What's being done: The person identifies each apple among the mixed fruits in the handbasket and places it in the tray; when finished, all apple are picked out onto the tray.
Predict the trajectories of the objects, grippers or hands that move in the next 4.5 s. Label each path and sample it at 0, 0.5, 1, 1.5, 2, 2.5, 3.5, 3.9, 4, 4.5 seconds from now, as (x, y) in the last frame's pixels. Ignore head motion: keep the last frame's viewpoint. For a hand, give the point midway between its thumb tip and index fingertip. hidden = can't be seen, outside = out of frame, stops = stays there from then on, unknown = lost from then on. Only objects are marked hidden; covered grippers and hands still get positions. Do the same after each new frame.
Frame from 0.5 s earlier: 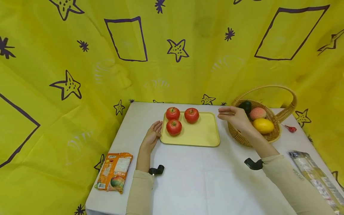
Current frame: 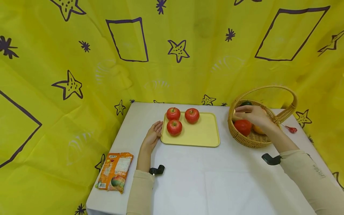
red apple: (243, 127) (243, 127) (242, 127) (243, 128) (243, 127) (244, 127) (244, 125) (244, 123) (244, 122) (242, 120)
right hand: (238, 113) (246, 120) (248, 124) (246, 122) (245, 122) (245, 122) (248, 117) (250, 115) stops

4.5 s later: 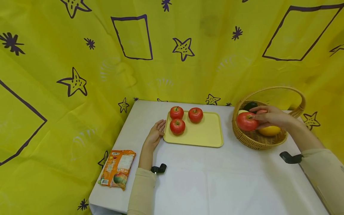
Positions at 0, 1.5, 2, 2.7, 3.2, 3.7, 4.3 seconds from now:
red apple: (247, 121) (211, 123) (203, 124) (198, 126) (197, 127) (198, 128) hidden
right hand: (254, 114) (217, 116) (209, 118) (204, 121) stops

